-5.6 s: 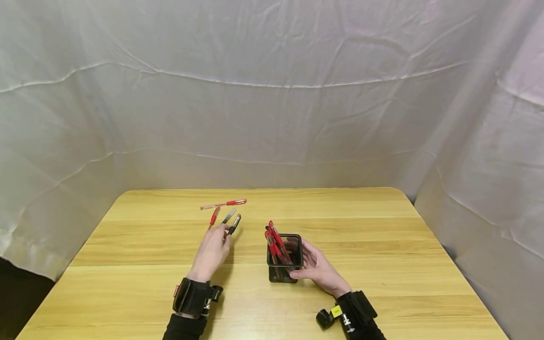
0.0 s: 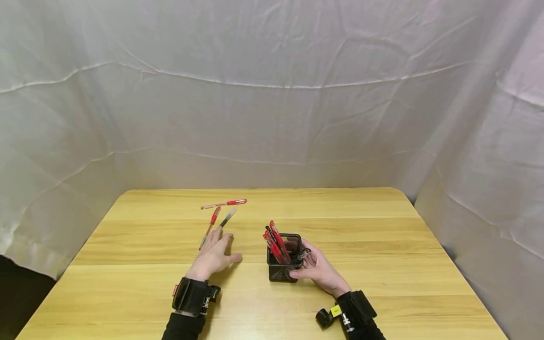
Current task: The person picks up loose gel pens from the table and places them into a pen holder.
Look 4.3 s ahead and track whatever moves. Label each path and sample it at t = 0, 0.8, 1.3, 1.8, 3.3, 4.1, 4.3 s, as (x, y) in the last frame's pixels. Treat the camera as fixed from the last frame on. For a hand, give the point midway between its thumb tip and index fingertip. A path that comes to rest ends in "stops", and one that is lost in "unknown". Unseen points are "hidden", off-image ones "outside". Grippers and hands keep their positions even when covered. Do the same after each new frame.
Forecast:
dark pen with frosted cap and green end: (222, 225) (222, 225) (222, 229) (226, 240) (225, 249) (232, 238) (233, 233)
left hand: (239, 245) (237, 245) (237, 245) (231, 248) (228, 248) (235, 236) (236, 232)

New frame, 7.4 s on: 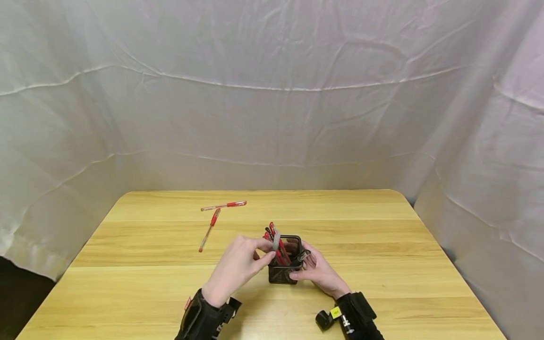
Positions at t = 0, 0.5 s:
left hand: (277, 253) (239, 240)

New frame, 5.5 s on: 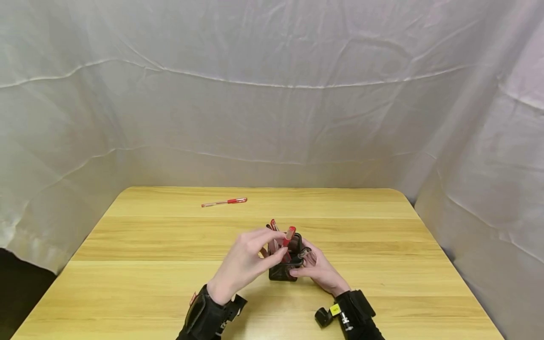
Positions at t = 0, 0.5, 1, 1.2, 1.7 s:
red gel pen: (283, 247) (284, 249) (283, 250) (282, 253) (290, 258)
left hand: (288, 245) (288, 248) (287, 248) (285, 252) (248, 225)

